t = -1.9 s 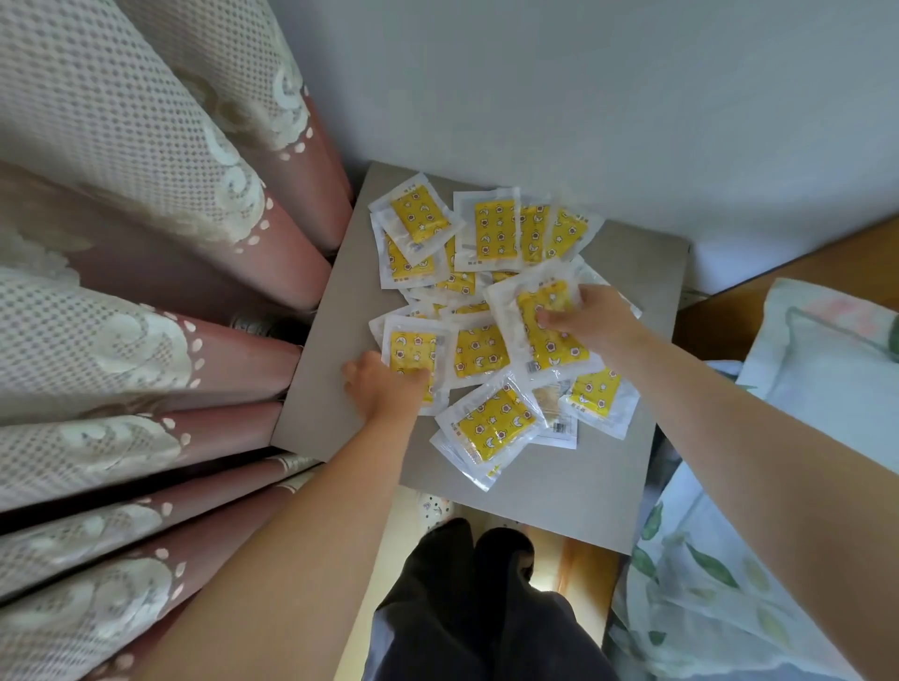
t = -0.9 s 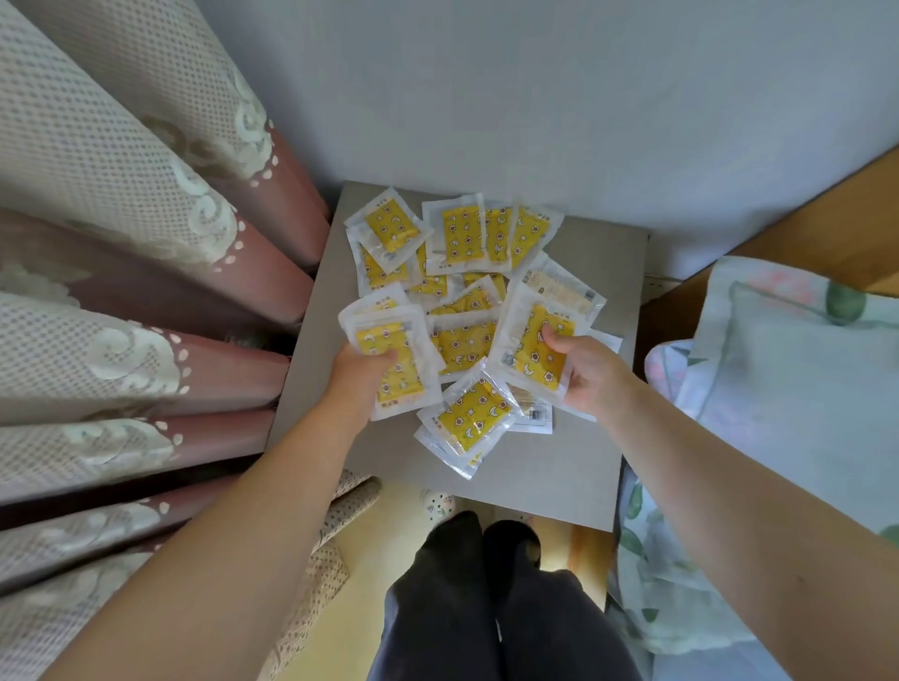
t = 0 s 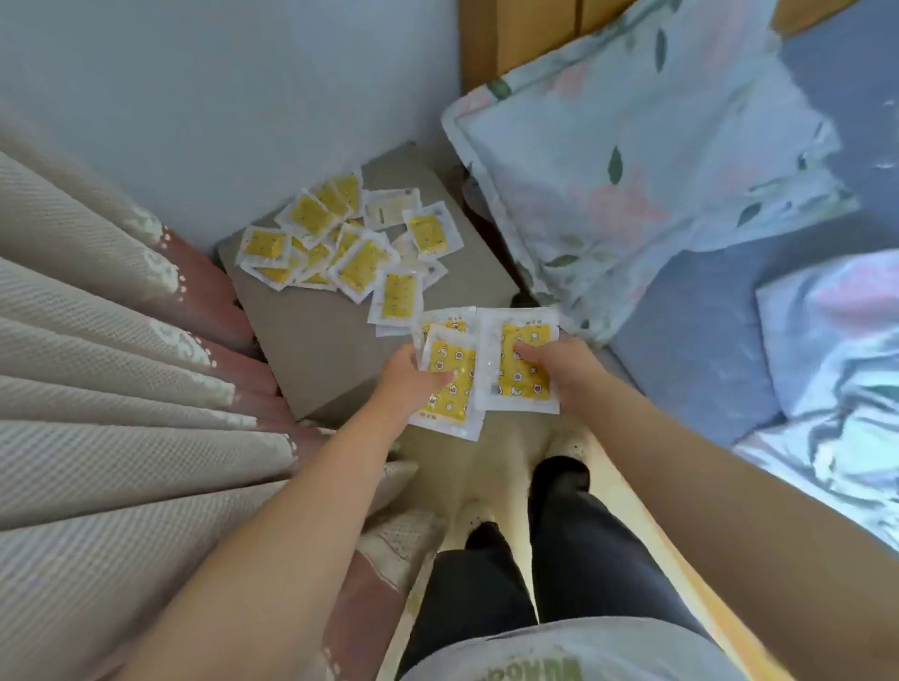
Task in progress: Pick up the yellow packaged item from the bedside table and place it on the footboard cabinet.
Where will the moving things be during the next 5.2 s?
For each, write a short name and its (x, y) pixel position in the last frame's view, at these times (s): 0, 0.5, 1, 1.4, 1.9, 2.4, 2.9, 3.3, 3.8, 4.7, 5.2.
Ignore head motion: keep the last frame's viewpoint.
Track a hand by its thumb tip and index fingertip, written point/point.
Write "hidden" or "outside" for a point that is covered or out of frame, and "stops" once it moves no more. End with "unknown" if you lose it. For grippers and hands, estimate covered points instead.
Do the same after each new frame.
bunch of yellow and white packets: (523, 361) (824, 664) outside outside hidden hidden hidden hidden hidden outside outside
bunch of yellow and white packets: (448, 374) (722, 599) outside outside outside hidden hidden hidden outside outside outside
left hand: (455, 374)/(442, 357) (776, 644)/(704, 550) outside outside unknown
right hand: (510, 350)/(513, 347) (820, 646)/(815, 633) outside outside unknown

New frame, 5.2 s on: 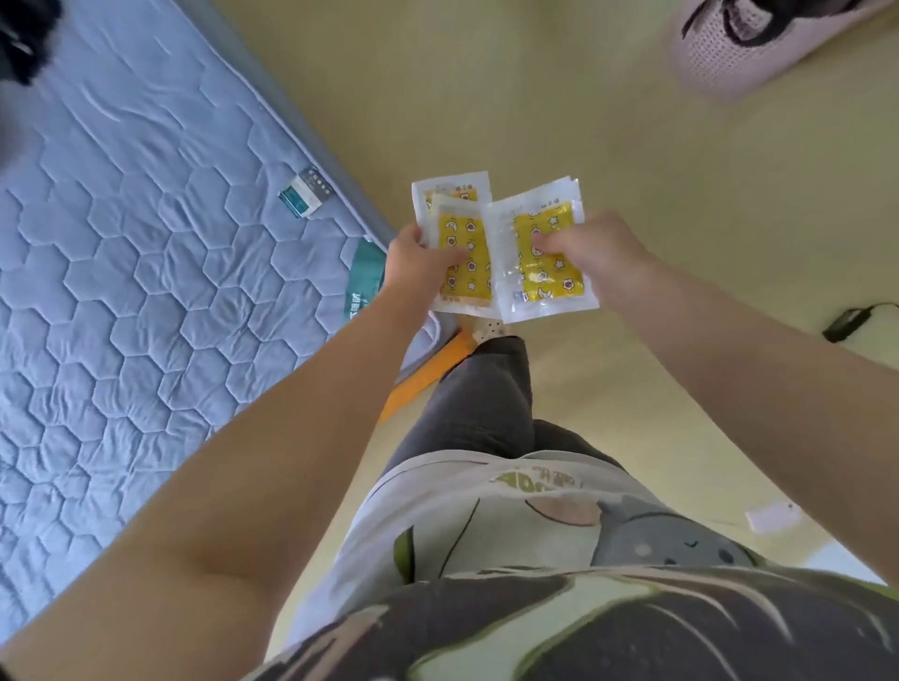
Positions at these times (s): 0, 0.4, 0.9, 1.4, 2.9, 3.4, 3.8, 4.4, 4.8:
bunch of yellow and white packets: (544, 253) (458, 92) outside outside outside outside outside outside outside
bunch of yellow and white packets: (461, 251) (367, 115) outside outside outside outside outside stops
left hand: (468, 249)/(447, 235) (360, 91)/(337, 86) outside outside outside outside outside outside outside
right hand: (522, 240)/(541, 234) (416, 42)/(424, 34) outside outside outside outside outside outside outside

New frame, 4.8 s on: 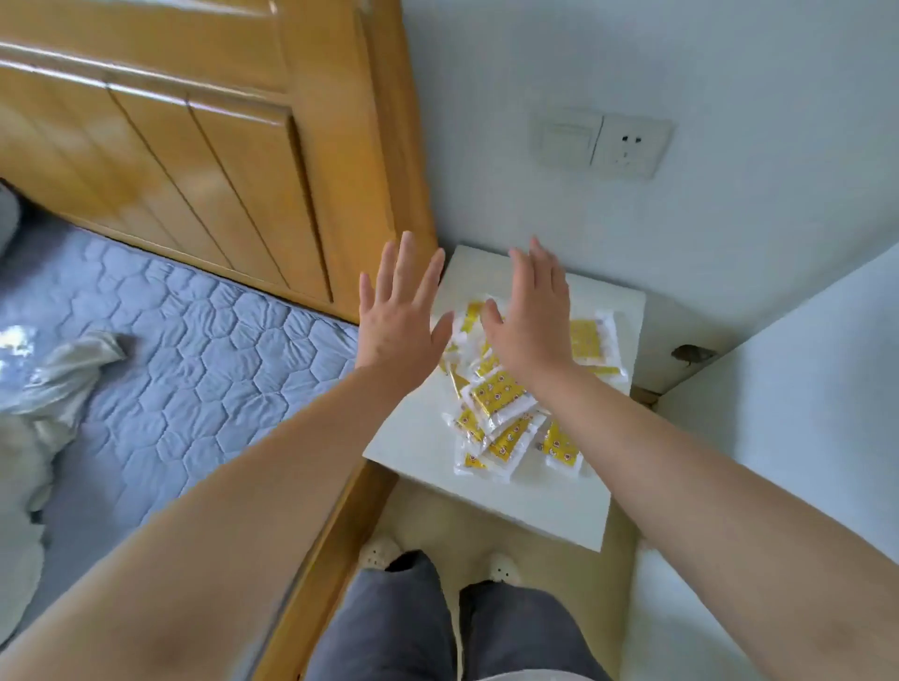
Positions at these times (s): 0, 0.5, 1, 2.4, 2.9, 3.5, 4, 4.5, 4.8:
left hand: (446, 309)/(434, 249) outside unknown
right hand: (493, 302)/(516, 256) outside unknown

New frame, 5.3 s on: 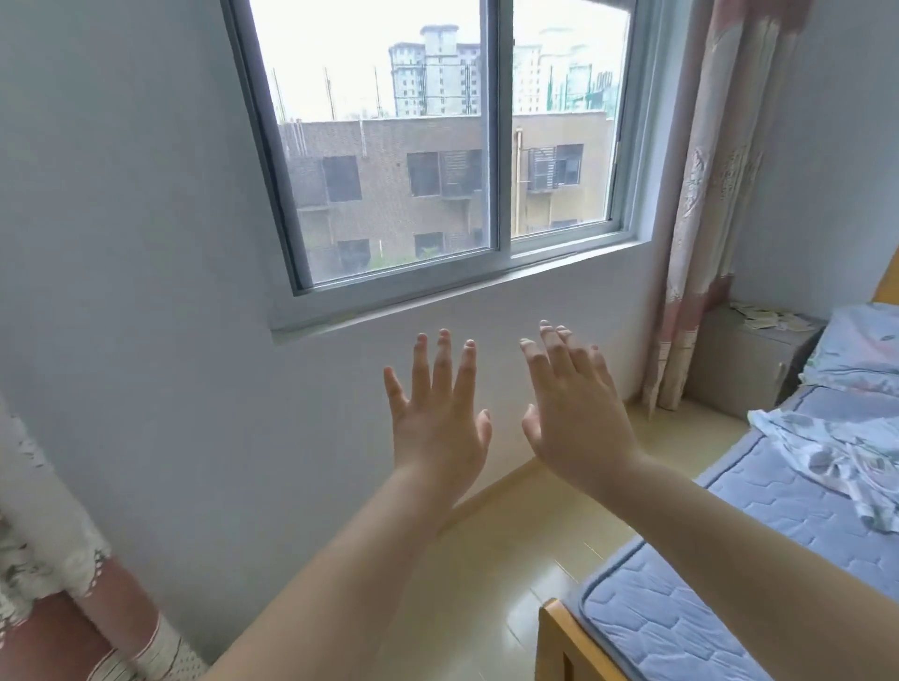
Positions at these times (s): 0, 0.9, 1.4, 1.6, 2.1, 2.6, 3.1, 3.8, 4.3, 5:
left hand: (487, 400)/(466, 327) (543, 238)/(543, 210) (648, 235)/(653, 215) (675, 232)/(680, 213) (724, 226)/(730, 211) (772, 234)/(776, 222) (773, 272)/(776, 264) (756, 322)/(748, 324) (771, 315)/(770, 318) (763, 318)/(761, 319)
right hand: (536, 420)/(532, 351) (553, 242)/(569, 229) (659, 235)/(676, 226) (689, 234)/(704, 222) (733, 221)/(745, 209) (786, 233)/(797, 222) (791, 275)/(802, 270) (768, 325)/(765, 327) (771, 321)/(769, 318) (794, 325)/(813, 333)

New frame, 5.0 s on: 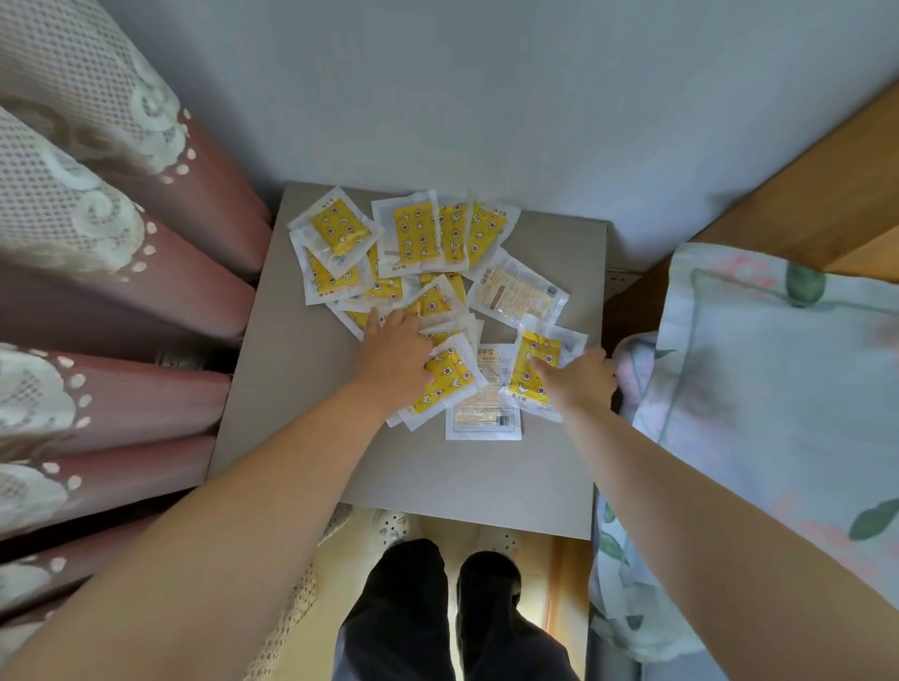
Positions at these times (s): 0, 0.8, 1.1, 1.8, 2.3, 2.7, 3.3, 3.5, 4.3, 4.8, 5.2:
stack of yellow and white packets: (441, 378) (437, 396) (358, 404) (360, 405) (353, 404) (333, 394) (350, 406) (369, 408) outside outside hidden
stack of yellow and white packets: (539, 368) (548, 383) (536, 396) (480, 392) (480, 377) (410, 383) (428, 389) (477, 389) outside outside hidden
left hand: (432, 367)/(425, 346) (428, 416)/(423, 381) (370, 409)/(369, 397) (374, 408)/(365, 394) (364, 406)/(357, 392) (327, 390)/(322, 382) (352, 405)/(338, 384) (370, 406)/(360, 386) outside outside unknown
right hand: (532, 355)/(587, 355) (534, 376)/(567, 367) (516, 392)/(541, 390) (463, 387)/(514, 381) (479, 381)/(481, 368) (421, 363)/(387, 333) (433, 387)/(432, 362) (450, 393)/(461, 376) outside outside unknown

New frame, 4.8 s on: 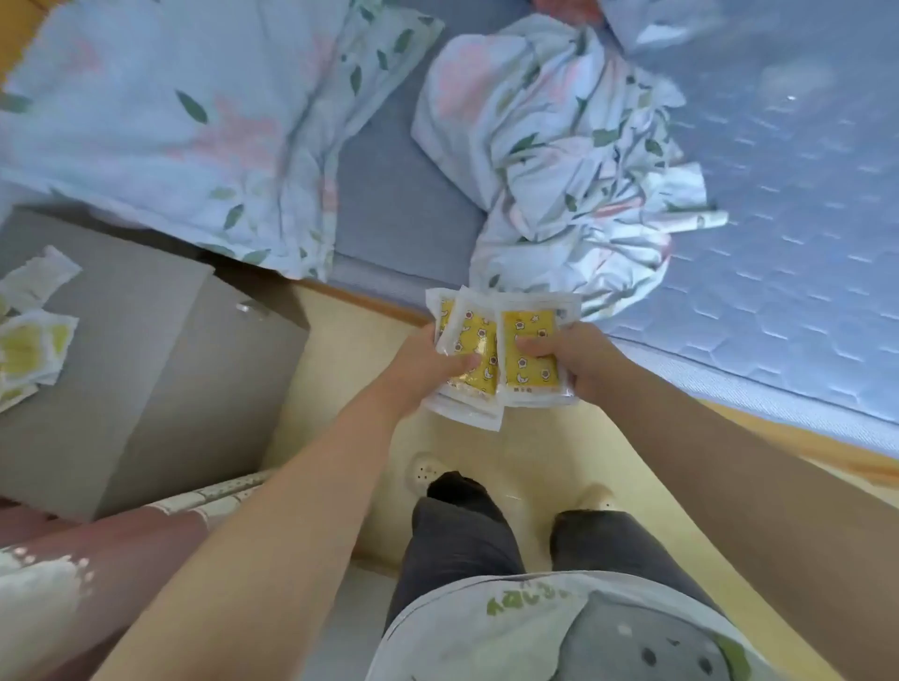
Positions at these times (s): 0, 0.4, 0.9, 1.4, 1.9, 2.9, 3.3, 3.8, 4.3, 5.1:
stack of yellow and white packets: (468, 354) (880, 444) outside outside outside outside outside outside outside outside
stack of yellow and white packets: (534, 348) outside outside outside outside outside outside outside outside outside
left hand: (482, 358)/(476, 335) (886, 458)/(892, 438) outside outside outside outside outside outside outside outside
right hand: (513, 351)/(515, 338) outside outside outside outside outside outside outside outside outside

